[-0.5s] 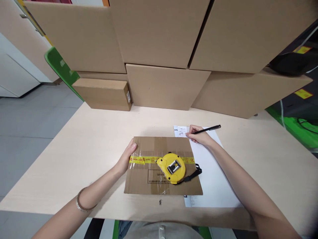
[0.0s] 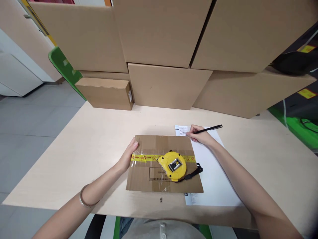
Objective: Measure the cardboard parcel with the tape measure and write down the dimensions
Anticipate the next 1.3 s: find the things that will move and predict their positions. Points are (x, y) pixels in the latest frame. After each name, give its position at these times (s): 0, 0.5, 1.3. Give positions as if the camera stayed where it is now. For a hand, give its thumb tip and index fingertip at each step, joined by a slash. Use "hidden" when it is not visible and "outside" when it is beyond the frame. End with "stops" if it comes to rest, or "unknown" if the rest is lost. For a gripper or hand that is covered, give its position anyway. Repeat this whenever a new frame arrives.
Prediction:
black pen: (207, 129) (197, 123) (194, 139)
right hand: (184, 131)/(189, 135) (190, 131)/(197, 138) (163, 172)/(170, 154)

